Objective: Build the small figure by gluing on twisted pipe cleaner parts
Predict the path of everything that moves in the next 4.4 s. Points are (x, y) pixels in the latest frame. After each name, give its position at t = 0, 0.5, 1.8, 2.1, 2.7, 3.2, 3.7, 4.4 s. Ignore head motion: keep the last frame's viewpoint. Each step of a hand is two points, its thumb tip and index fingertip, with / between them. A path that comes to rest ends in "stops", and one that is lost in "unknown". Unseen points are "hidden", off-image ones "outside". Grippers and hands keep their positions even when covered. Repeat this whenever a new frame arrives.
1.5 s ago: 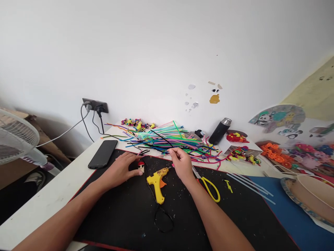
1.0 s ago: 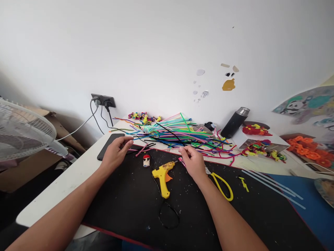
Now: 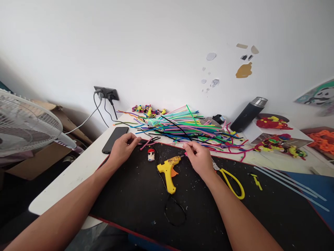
short cream pipe cleaner piece: (183, 144) (182, 145) (192, 140) (189, 143) (185, 144) (182, 146) (177, 149) hidden
left hand: (140, 137)/(134, 143) (141, 138)/(137, 142) (147, 135)/(145, 139) (152, 144)/(149, 145) (147, 140)/(146, 143) (152, 131)/(148, 136) (147, 135)/(145, 137) (173, 138)/(169, 136)
right hand: (185, 144)/(184, 149) (184, 145)/(183, 149) (194, 140)/(192, 146) (190, 141)/(189, 148) (187, 143)/(186, 149) (184, 145)/(183, 150) (179, 150)/(177, 153) (175, 152)/(175, 153)

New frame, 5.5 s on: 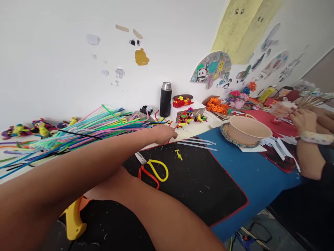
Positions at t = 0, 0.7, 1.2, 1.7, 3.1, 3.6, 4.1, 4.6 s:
short magenta pipe cleaner: hidden (171, 119) (102, 127) (41, 173) (65, 176) (71, 181) outside (7, 155)
short cream pipe cleaner piece: hidden hidden hidden (74, 166) (68, 171) (69, 173) (109, 137) hidden
left hand: (166, 139)/(173, 139) (166, 119)/(168, 120) (98, 126)/(98, 128) (28, 173)/(35, 176) (68, 182)/(74, 183) (63, 186)/(69, 188) outside (9, 162)/(14, 174)

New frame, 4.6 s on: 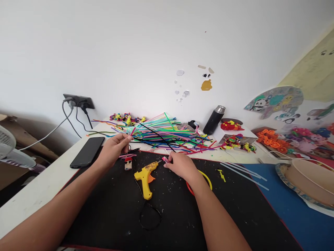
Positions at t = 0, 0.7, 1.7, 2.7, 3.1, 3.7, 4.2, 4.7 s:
pink lighter: (166, 161) (155, 162) (157, 161) (161, 156) (161, 156) (160, 157) (159, 157) (157, 159)
short magenta pipe cleaner: (133, 132) (149, 147) (150, 147) (154, 152) (156, 154) stops
left hand: (133, 136)/(131, 143) (148, 151)/(148, 157) (149, 151)/(147, 157) (152, 155)/(150, 161) (153, 156)/(150, 165) (152, 156)/(150, 160) stops
right hand: (165, 165)/(170, 164) (150, 164)/(154, 165) (149, 157)/(152, 162) (154, 154)/(163, 164) (155, 156)/(162, 164) (155, 156)/(161, 165) (153, 158)/(159, 166) (152, 159)/(158, 167)

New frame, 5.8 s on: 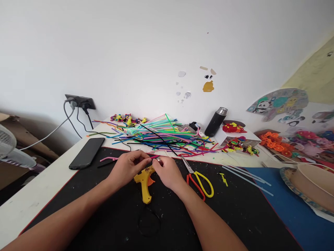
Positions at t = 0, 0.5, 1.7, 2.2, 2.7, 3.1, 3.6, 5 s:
pink lighter: (159, 160) (159, 160) (158, 162) (156, 162) (156, 162) (161, 158) (165, 153) (169, 151)
left hand: (151, 159)/(149, 163) (151, 158)/(147, 167) (152, 160)/(149, 163) (151, 158)/(147, 167) (152, 158)/(146, 170) (149, 154)/(145, 161) stops
right hand: (153, 160)/(160, 169) (153, 161)/(159, 169) (151, 163)/(158, 172) (151, 162)/(158, 171) (150, 163)/(158, 172) (153, 157)/(163, 166) (158, 152)/(164, 159) (161, 149)/(164, 156)

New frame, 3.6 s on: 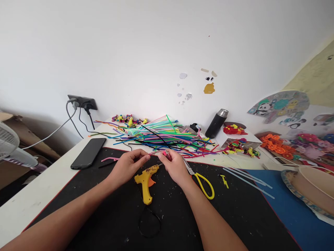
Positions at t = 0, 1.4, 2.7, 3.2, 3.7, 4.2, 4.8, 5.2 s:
scissors with yellow and orange handles: (197, 178) (197, 178) (197, 178) (195, 181) (195, 180) (189, 176) (188, 186) (189, 188)
pink lighter: (165, 154) (170, 152) (172, 174) stops
short magenta pipe cleaner: (154, 153) (155, 153) (155, 159) (154, 160) (154, 161) (176, 165) (183, 172) (179, 154)
left hand: (151, 156)/(148, 161) (149, 154)/(146, 160) (149, 159)/(148, 164) (149, 161)/(148, 166) (149, 161)/(148, 166) (178, 164)/(174, 167) (189, 172)/(180, 176) (176, 151)/(171, 156)
right hand: (159, 153)/(165, 160) (162, 150)/(165, 157) (171, 166)/(173, 164) (191, 185)/(190, 179) (194, 185)/(194, 180) (192, 177)/(190, 177) (193, 177)/(179, 194) (200, 177)/(177, 180)

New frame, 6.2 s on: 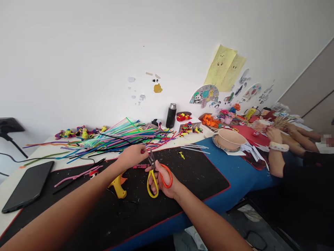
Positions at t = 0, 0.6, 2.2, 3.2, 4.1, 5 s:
scissors with yellow and orange handles: (156, 174) (157, 172) (159, 169) (174, 160) (169, 160) (166, 157)
short magenta pipe cleaner: (148, 149) (149, 151) hidden (160, 144) (152, 149) (126, 151)
right hand: (156, 158)/(145, 170) (156, 158)/(146, 169) (154, 165)/(154, 165) (167, 152)/(167, 160) (168, 156)/(169, 157) (126, 151)/(127, 154)

